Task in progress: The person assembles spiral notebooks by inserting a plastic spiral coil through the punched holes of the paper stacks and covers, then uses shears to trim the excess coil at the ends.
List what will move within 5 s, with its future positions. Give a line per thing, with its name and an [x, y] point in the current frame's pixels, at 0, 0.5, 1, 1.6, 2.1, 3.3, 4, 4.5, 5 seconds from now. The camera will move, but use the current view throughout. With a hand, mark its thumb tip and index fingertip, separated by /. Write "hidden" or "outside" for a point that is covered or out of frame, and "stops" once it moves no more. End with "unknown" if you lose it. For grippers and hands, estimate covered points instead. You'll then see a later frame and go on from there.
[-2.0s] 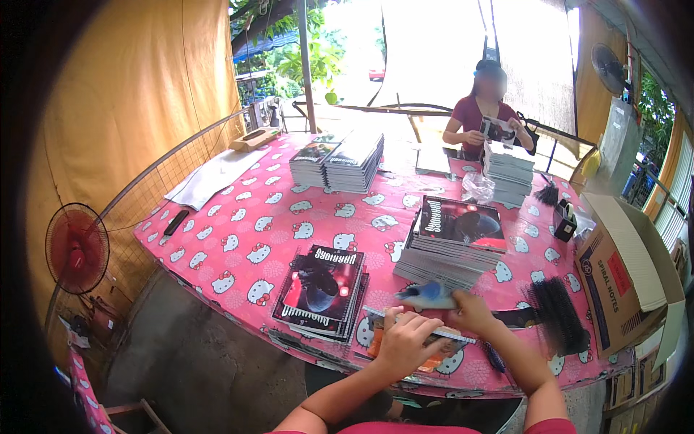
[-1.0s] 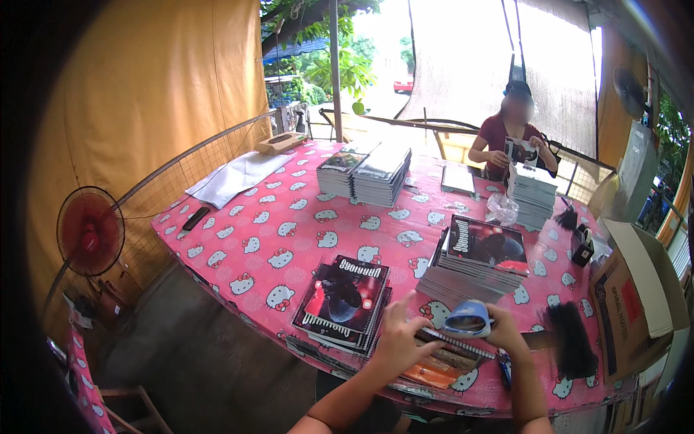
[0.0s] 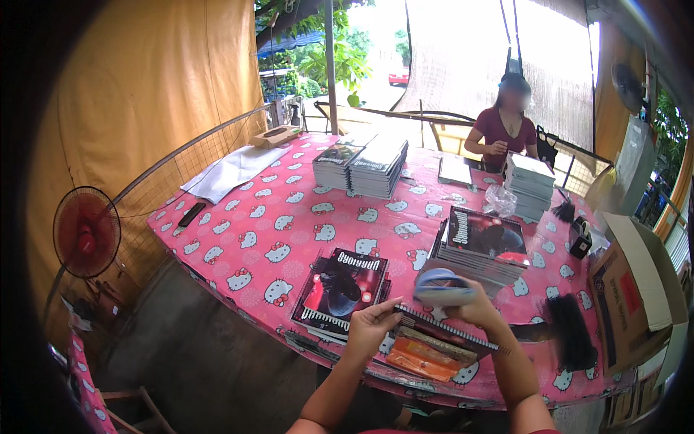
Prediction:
blue camouflage slipper: [442, 289] [449, 311] stops
blue-handled cutters: [519, 356] [524, 353] [493, 367] [464, 373] [512, 346] [527, 354] stops
Warriors notebook: [445, 334] [445, 326] [422, 317] [419, 322] [385, 276] [340, 292] stops
Warriors notebook: [487, 235] [487, 235] [487, 235] [487, 235] [487, 235] [499, 288] [467, 337] [452, 338] [438, 334]
black spiral coil: [451, 329] [449, 324] [461, 325] [457, 332] [362, 254] [307, 283] stops
left hand: [399, 315]/[398, 296] [411, 308]/[404, 300] [440, 357]/[437, 350] [436, 359]/[439, 352] [324, 291]/[316, 299] [446, 307]/[430, 279] [430, 329]/[425, 307] [437, 324]/[409, 289] [403, 301]/[403, 288]
right hand: [444, 311]/[437, 285] [482, 342]/[498, 317] [483, 376]/[492, 358] [455, 383]/[463, 365] [503, 354]/[514, 341] [533, 309]/[545, 293] [479, 353]/[487, 350] [462, 368]/[476, 348] [533, 319]/[540, 311]

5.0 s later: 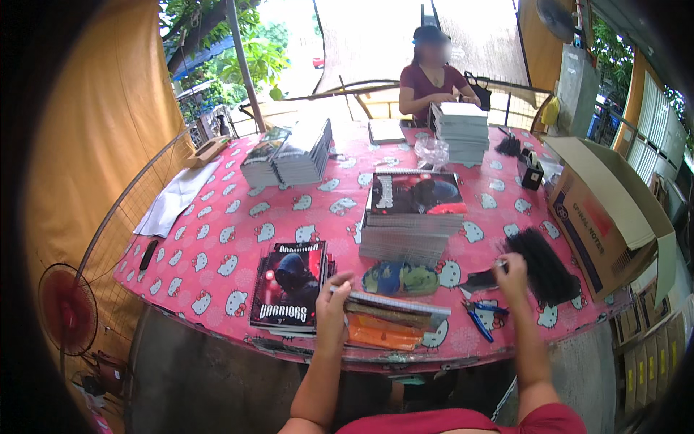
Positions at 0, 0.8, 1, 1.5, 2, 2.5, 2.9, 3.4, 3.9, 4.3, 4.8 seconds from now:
blue camouflage slipper: [401, 280] [401, 280] [401, 280] [401, 280] [401, 280] [401, 280] [407, 272] [439, 284] [417, 277] [404, 277] [379, 267]
black spiral coil: hidden [472, 306] [478, 306] [471, 301] [476, 306] [463, 319] [456, 315] [445, 314] [437, 307] [424, 308] [406, 300]
left hand: [345, 282]/[343, 269] [432, 310]/[423, 303] [431, 309]/[423, 302] [429, 309]/[423, 300] [427, 315]/[421, 307] [427, 321]/[423, 308] [420, 315]/[408, 298] [415, 313]/[400, 298] [389, 307]/[376, 294] [373, 307]/[358, 290] [348, 295]/[337, 276]
right hand: [495, 264]/[501, 255] [466, 312]/[466, 297] [468, 312]/[468, 299] [459, 317]/[457, 303] [440, 314]/[447, 303] [441, 314]/[444, 310] [427, 288]/[427, 272] [445, 302]/[441, 274] [421, 289]/[419, 265] [408, 292]/[403, 272] [392, 285]/[381, 261]

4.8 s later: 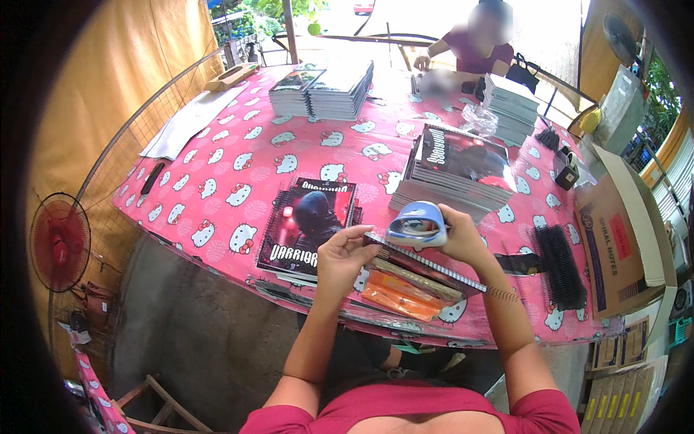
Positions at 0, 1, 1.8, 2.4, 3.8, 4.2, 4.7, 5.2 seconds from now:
blue camouflage slipper: [416, 226] [436, 246] stops
blue-handled cutters: hidden [496, 301] [447, 331] [497, 307] stops
Warriors notebook: [423, 267] [391, 253] [403, 259] [294, 234] [310, 236] stops
Warriors notebook: [466, 157] [466, 157] [466, 157] [466, 157] [416, 266] [436, 266] [431, 268] [425, 270]
black spiral coil: [439, 269] [406, 256] [450, 268] [312, 237] [347, 244] stops
black spiral coil: hidden hidden hidden hidden hidden [508, 255] [511, 292] [502, 295]
left hand: [378, 250]/[370, 226] [375, 302]/[349, 304] [423, 305]/[429, 298] [313, 133]/[313, 130] [393, 269]/[357, 233] [461, 281]/[460, 236] [471, 290]/[471, 279] [460, 289]/[456, 278]
right hand: [426, 249]/[420, 220] [490, 313]/[505, 292] [460, 327]/[438, 330] [528, 203]/[528, 203] [427, 318]/[464, 284] [507, 261]/[514, 249] [497, 291]/[502, 277] [484, 293]/[491, 282]

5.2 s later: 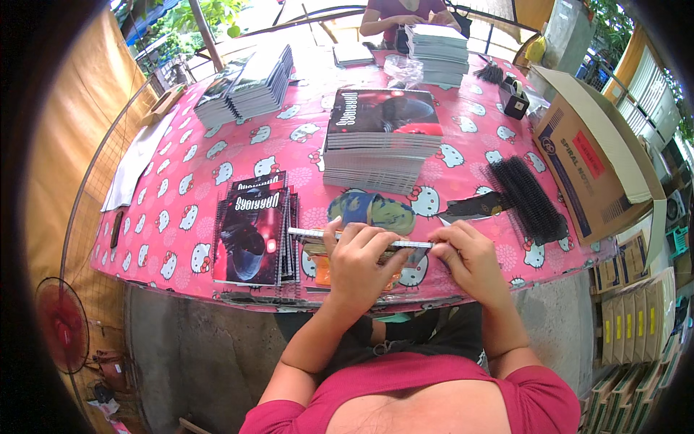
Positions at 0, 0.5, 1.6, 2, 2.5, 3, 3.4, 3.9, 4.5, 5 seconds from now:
blue camouflage slipper: [371, 212] [371, 212] [426, 210] [466, 222] [420, 215] [378, 197] [386, 207] [358, 215] [372, 214] [416, 190]
Warriors notebook: [361, 240] [361, 241] [371, 240] [371, 240] [376, 239] [381, 236] [381, 237] [374, 232] [385, 241] [388, 241]
black spiral coil: [455, 245] [447, 246] [458, 251] [444, 254] [431, 250] [411, 233] [397, 237] [395, 229] [409, 237] [412, 234]
left hand: [405, 250]/[396, 240] [407, 251]/[398, 241] [413, 254]/[399, 242] [407, 256]/[392, 232] [383, 251]/[361, 235] [353, 237]/[328, 221] [348, 234]/[327, 220] [353, 234]/[329, 229] [366, 246]/[348, 231] [356, 246]/[337, 228]
right hand: [433, 248]/[437, 234] [422, 250]/[432, 235] [438, 227]/[446, 199] [441, 237]/[438, 206] [418, 231]/[415, 201] [389, 219]/[386, 195] [408, 217]/[408, 187] [353, 275]/[379, 196] [402, 225]/[402, 212] [400, 220]/[390, 198]

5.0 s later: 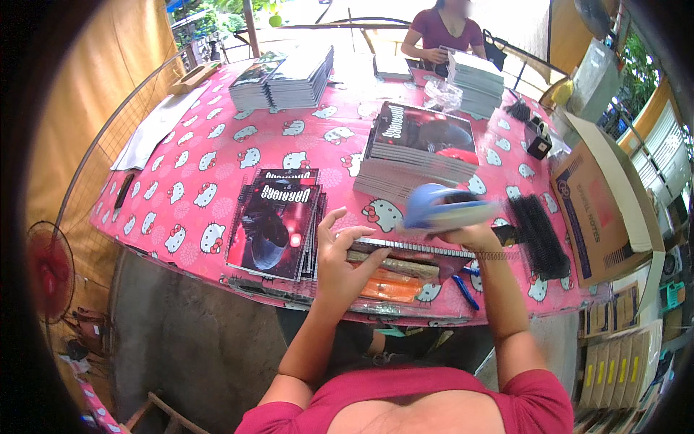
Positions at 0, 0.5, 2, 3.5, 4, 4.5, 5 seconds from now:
blue camouflage slipper: [447, 210] [422, 203] [412, 223] stops
blue-handled cutters: [465, 289] [465, 289] [436, 304] [502, 285] stops
Warriors notebook: [414, 254] [408, 250] [369, 239] [267, 220] stops
Warriors notebook: [426, 131] [426, 131] [426, 131] [430, 131] [464, 161] [400, 246] [413, 245]
black spiral coil: [439, 251] [420, 247] [417, 246] [234, 217] stops
left hand: [383, 254]/[369, 233] [349, 241]/[341, 218] [402, 289]/[402, 280] [388, 270]/[386, 237] [372, 212]/[340, 179] [364, 246]/[337, 208] [420, 252]/[399, 206]
right hand: [428, 237]/[422, 214] [408, 229]/[396, 204] [433, 319]/[440, 288] [468, 141]/[475, 147] [481, 192]/[495, 177] [422, 289]/[434, 257] [505, 216]/[512, 211]

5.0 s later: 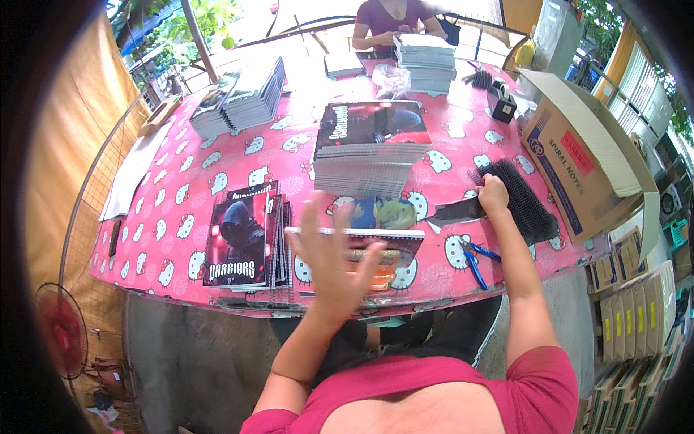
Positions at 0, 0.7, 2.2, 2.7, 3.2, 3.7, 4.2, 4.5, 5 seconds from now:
blue camouflage slipper: [374, 213] [374, 213] [459, 211] [420, 210] [357, 211] [317, 210] [372, 221] stops
blue-handled cutters: [475, 258] [475, 258] [475, 258] [475, 258] [474, 258] [473, 258] [472, 258] [447, 273] [383, 306]
Warriors notebook: [363, 239] [356, 242] [359, 242] [359, 243] [369, 239] [362, 240] [291, 244] [319, 250] [327, 241]
black spiral coil: [488, 182] [452, 239] [447, 248] [415, 243] [403, 235] [380, 230] [294, 238] [365, 246] [374, 243]
left hand: [374, 244]/[339, 204] [408, 249]/[402, 237] [398, 253]/[383, 238] [365, 248]/[346, 240] [342, 242]/[320, 227] [311, 245]/[297, 224] [280, 256]/[257, 255] [363, 282]/[354, 276] [363, 284]/[355, 281]
right hand: [478, 187]/[484, 180] [434, 243]/[434, 228] [429, 230]/[420, 206] [404, 225]/[398, 200] [382, 222]/[372, 199] [369, 211]/[360, 191] [466, 266]/[477, 235] [448, 281]/[450, 261] [396, 298]/[384, 292]

